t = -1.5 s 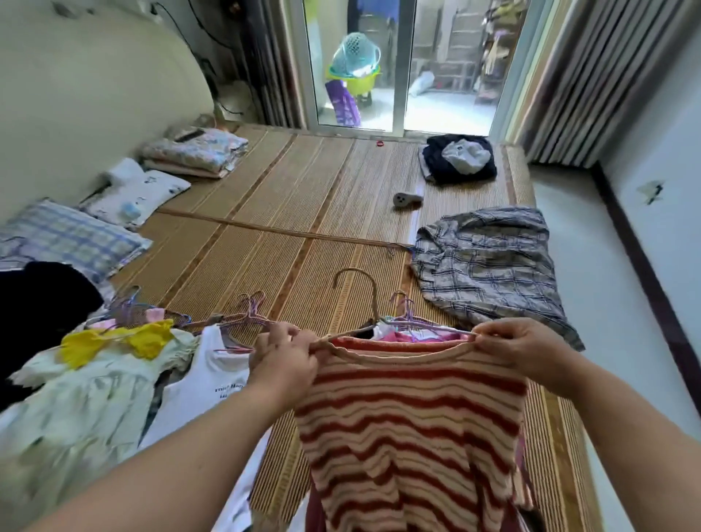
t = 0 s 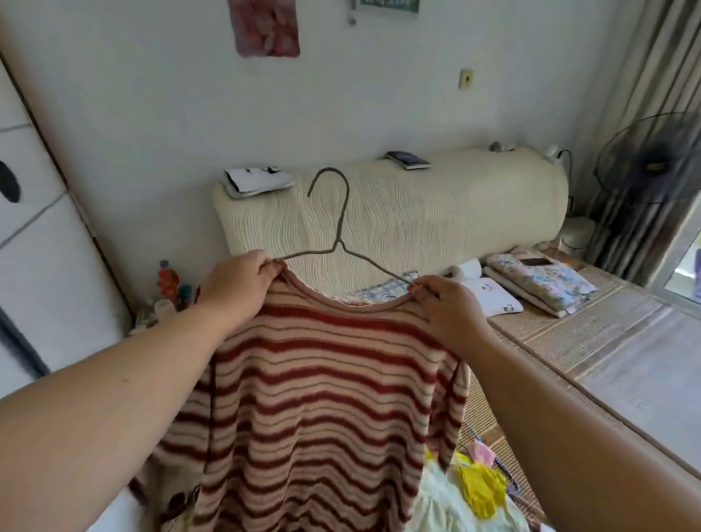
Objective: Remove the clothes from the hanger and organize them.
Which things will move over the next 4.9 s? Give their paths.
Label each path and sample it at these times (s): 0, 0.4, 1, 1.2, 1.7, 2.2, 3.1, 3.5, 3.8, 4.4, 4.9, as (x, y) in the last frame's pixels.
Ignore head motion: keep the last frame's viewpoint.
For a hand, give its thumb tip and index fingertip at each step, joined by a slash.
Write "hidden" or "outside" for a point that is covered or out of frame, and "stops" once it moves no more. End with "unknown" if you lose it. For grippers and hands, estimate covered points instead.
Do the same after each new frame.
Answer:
red and cream striped T-shirt on hanger: (323, 406) (343, 316) (356, 339) (356, 344) (373, 353) stops
left hand: (277, 255)/(269, 269) (308, 214)/(300, 227) (347, 284)/(339, 287) (352, 290)/(346, 294) (387, 310)/(396, 299) (495, 460)/(537, 445) unknown
right hand: (415, 285)/(406, 285) (396, 243)/(391, 245) (402, 307)/(395, 311) (403, 309)/(401, 313) (404, 316)/(412, 298) (517, 512)/(559, 489) unknown

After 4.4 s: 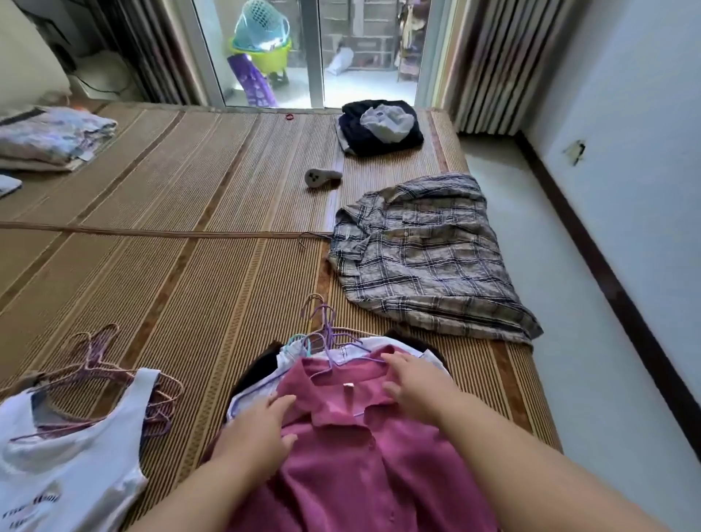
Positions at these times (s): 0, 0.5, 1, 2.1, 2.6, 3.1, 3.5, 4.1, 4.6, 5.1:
dark pink collared shirt on hanger: (361, 461) (353, 457) outside hidden hidden outside outside (549, 131) (435, 200) (397, 254)
left hand: (302, 426)/(296, 385) (303, 412)/(287, 368) (317, 326)/(321, 333) unknown
right hand: (381, 381)/(378, 351) (385, 372)/(386, 378) (643, 321)/(671, 339) unknown

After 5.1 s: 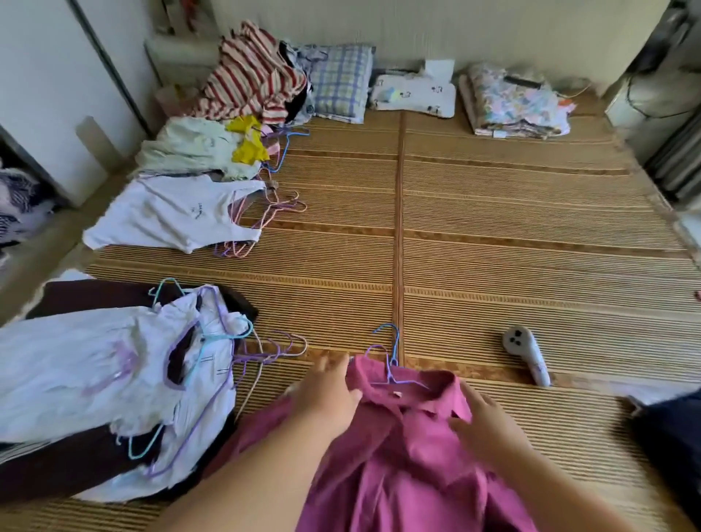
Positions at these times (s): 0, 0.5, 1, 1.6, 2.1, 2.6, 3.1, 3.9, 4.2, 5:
white floral child's dress with purple bow on hanger: (99, 367) (99, 367) (99, 367) (94, 371) (68, 345) outside outside outside outside (79, 99)
left hand: (358, 385)/(345, 350) (212, 442)/(220, 375) outside (55, 411)/(80, 378) (14, 337)/(29, 293) outside outside outside outside outside
right hand: (447, 418)/(459, 376) (257, 432)/(246, 367) (24, 431)/(55, 380) (170, 368)/(193, 366) (98, 301)/(96, 294) outside outside outside outside (37, 22)/(26, 24)

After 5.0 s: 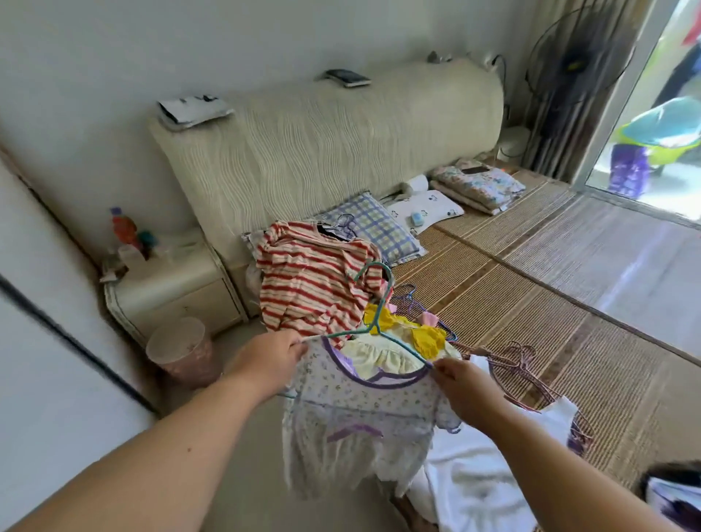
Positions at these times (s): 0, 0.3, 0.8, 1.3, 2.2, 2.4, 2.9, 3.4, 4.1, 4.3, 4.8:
white floral child's dress with purple bow on hanger: (359, 428) (370, 386) (393, 366) (390, 380) (361, 358) stops
left hand: (302, 339)/(294, 356) (333, 297)/(327, 305) (368, 288)/(371, 294) (385, 313)/(387, 303) outside/(616, 495) outside outside outside outside outside outside
right hand: (432, 369)/(434, 382) (428, 330)/(426, 337) (442, 311)/(442, 314) (429, 327)/(431, 314) outside outside outside outside outside outside outside

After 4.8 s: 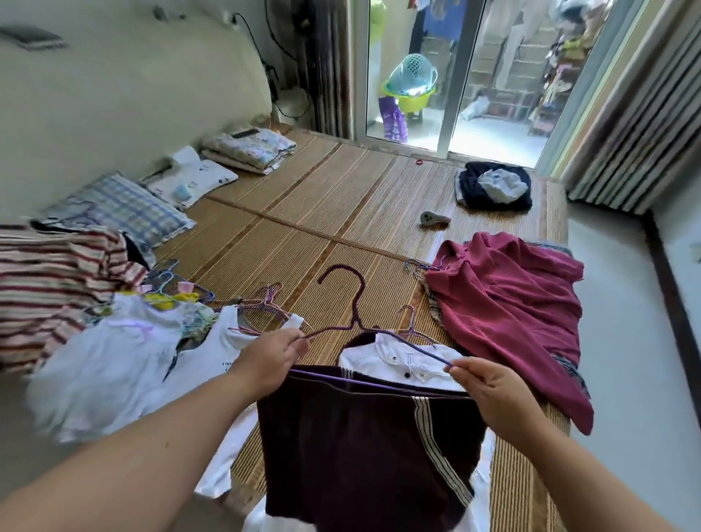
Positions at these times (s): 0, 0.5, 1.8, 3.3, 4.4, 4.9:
brown trousers with white stripe on hanger: (370, 450) (273, 367) (320, 267) (328, 271) stops
white jacket with black buttons on hanger: (400, 362) (400, 362) (400, 362) (402, 413) outside outside
left hand: (306, 337)/(303, 355) (226, 267)/(226, 277) (288, 247)/(290, 252) (375, 349)/(366, 339) (494, 351)/(461, 364) outside
right hand: (445, 369)/(437, 367) (347, 276)/(341, 280) (351, 264)/(350, 268) (449, 365)/(465, 352) outside unknown

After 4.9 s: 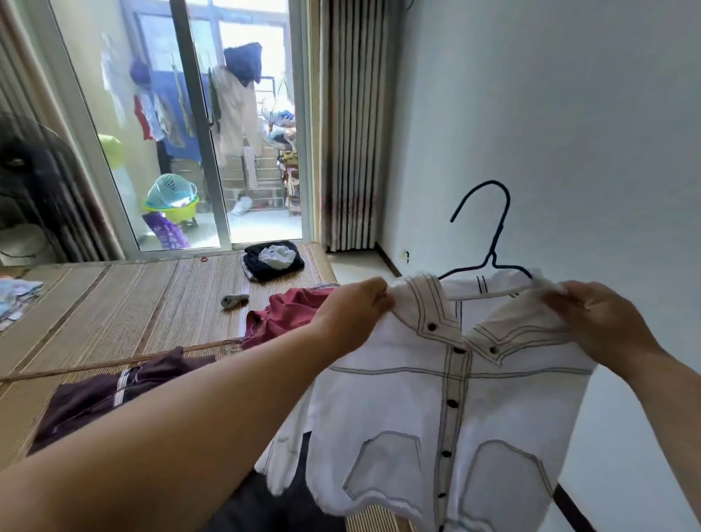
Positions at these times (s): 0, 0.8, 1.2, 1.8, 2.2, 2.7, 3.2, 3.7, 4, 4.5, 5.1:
white jacket with black buttons on hanger: (444, 406) (577, 332) (490, 286) (388, 260) (353, 269) (311, 308) (305, 332) stops
left hand: (392, 293)/(376, 306) (518, 262)/(517, 263) (439, 247)/(444, 253) (360, 245)/(367, 248) (330, 260)/(335, 265) (280, 299)/(285, 305) (280, 320)/(262, 325) (299, 290)/(282, 296) (303, 307)/(285, 312) (297, 379)/(276, 383) (301, 436)/(274, 443)
right hand: (542, 289)/(551, 317) (609, 235)/(604, 243) (494, 214)/(494, 222) (382, 215)/(386, 218) (335, 229)/(336, 233) (286, 271)/(279, 275) (277, 300)/(261, 299) (293, 277)/(274, 277) (297, 297)/(276, 298) (287, 365)/(265, 363) (272, 397)/(269, 395)

